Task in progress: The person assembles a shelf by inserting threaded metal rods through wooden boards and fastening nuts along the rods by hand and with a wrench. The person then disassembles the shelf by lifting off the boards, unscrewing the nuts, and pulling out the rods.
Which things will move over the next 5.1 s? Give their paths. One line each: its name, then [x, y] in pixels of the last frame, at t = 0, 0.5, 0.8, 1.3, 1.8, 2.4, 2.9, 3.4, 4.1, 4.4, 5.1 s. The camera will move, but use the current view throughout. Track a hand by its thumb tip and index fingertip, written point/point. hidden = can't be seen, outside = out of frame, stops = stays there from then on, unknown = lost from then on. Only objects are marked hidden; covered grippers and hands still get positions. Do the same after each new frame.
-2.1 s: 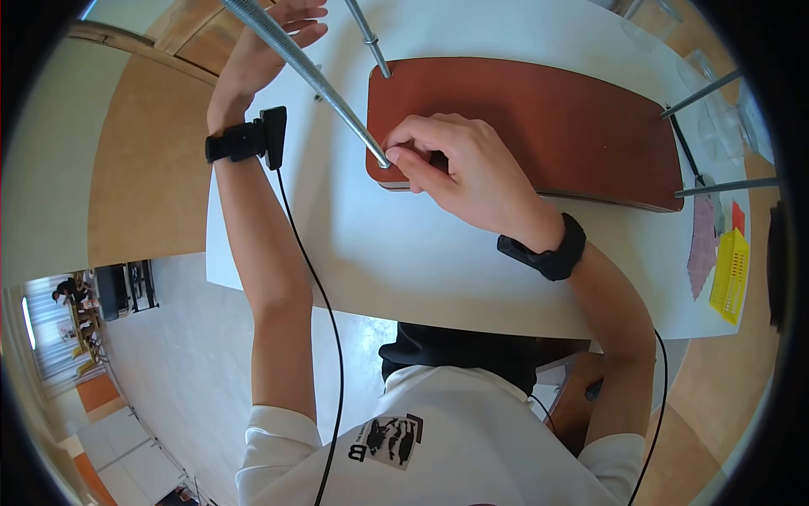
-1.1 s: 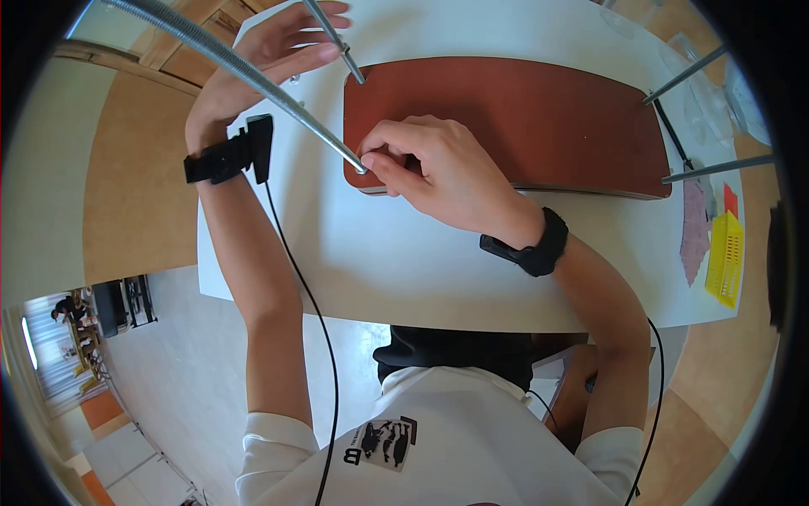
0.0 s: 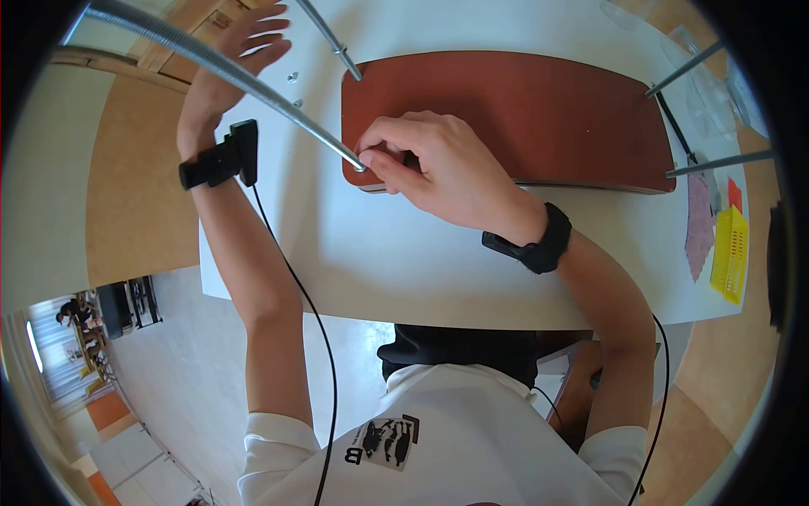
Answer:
small silver hex nut: [340, 51] [339, 52] [340, 52] [344, 55] [348, 61] [345, 62] [349, 66] [343, 69] [350, 64] [347, 65] hidden
left hand: [287, 41]/[278, 12] [315, 54]/outside [321, 59]/outside [317, 65]/outside [336, 61]/outside [351, 60]/outside [352, 56]/[332, 10] [357, 60]/outside [329, 66]/outside [347, 74]/outside [356, 69]/[334, 1]

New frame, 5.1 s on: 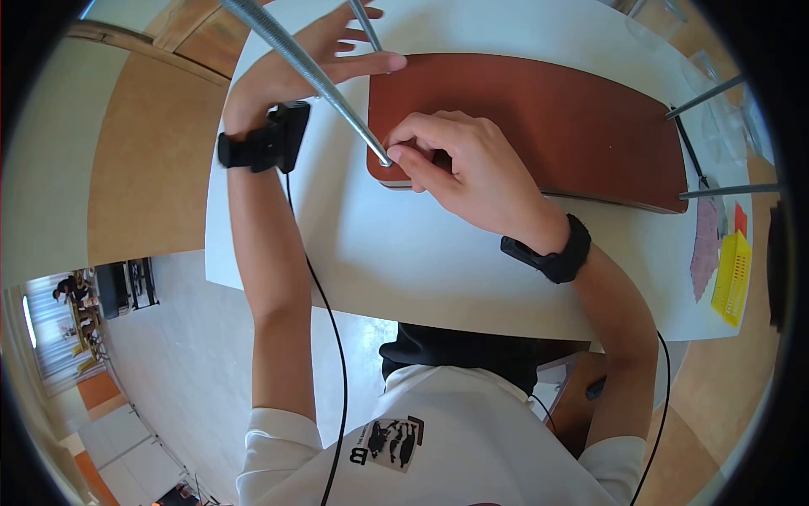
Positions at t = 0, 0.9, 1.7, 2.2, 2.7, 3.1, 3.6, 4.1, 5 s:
left hand: [395, 63]/outside [397, 72]/[386, 4] [376, 59]/[349, 3] [385, 65]/[362, 5] [392, 66]/[367, 8] [384, 64]/[362, 3] [387, 70]/[368, 4] [401, 67]/[382, 38] [381, 74]/[386, 26]

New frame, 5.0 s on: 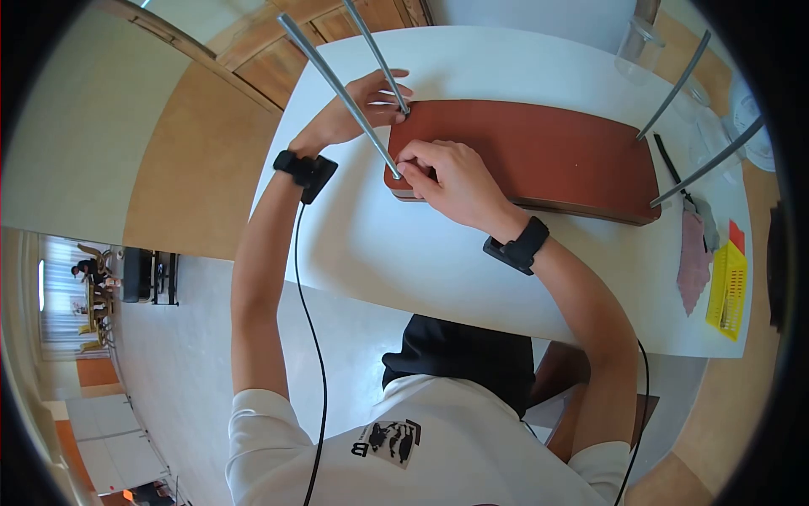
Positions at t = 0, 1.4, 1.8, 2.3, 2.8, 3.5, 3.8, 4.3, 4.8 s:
small silver hex nut: hidden [373, 110] [601, 113] hidden hidden [694, 44] [697, 41] hidden hidden
left hand: [399, 112]/[405, 78] [369, 105]/[365, 92] [583, 98]/[583, 96] [595, 215]/[615, 158] [560, 210]/[579, 151] [571, 210]/[561, 143] [575, 204]/[559, 139] [579, 203]/[563, 134] [577, 202]/[570, 135]
right hand: [406, 166]/[409, 169] [407, 163]/[377, 111] [598, 127]/[606, 90] unknown

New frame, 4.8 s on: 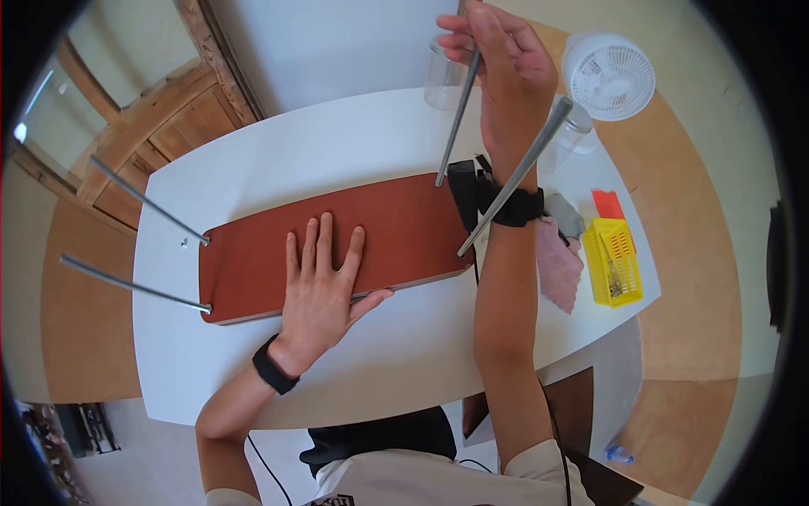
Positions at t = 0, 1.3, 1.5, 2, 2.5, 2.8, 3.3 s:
right hand: [489, 13]/[469, 7] [499, 11]/[460, 6] [505, 19]/[466, 8] [498, 15]/[451, 14] [502, 18]/[464, 12] [496, 13]/[453, 12] [499, 16]/[458, 16]

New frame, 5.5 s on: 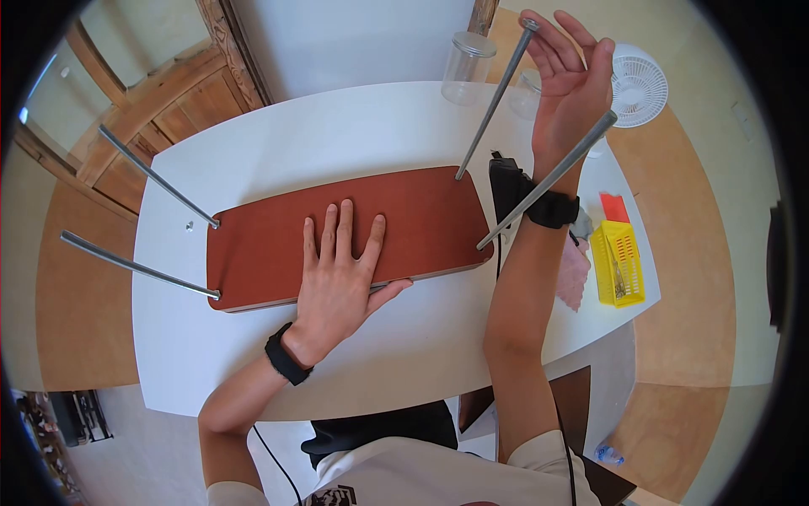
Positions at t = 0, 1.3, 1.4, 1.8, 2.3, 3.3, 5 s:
small silver hex nut: [531, 25] [529, 32] [531, 32] [530, 33] [527, 43] [528, 47] [516, 56]
right hand: [612, 49]/[559, 18] [616, 43]/[563, 12] [626, 48]/[573, 17] [644, 68]/[596, 36] [646, 75]/[594, 44] [632, 57]/[577, 32] [624, 47]/[553, 27]

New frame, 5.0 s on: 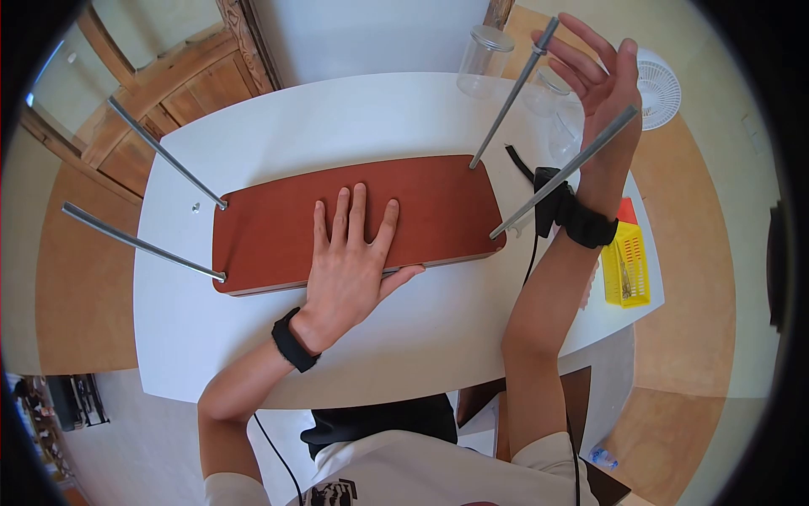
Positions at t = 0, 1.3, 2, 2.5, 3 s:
small silver hex nut: [540, 49] [534, 57] [528, 64] stops
right hand: [644, 49]/[576, 24] [619, 41]/[564, 23] [631, 56]/[579, 44] [618, 47]/[562, 41] [613, 40]/[552, 30]

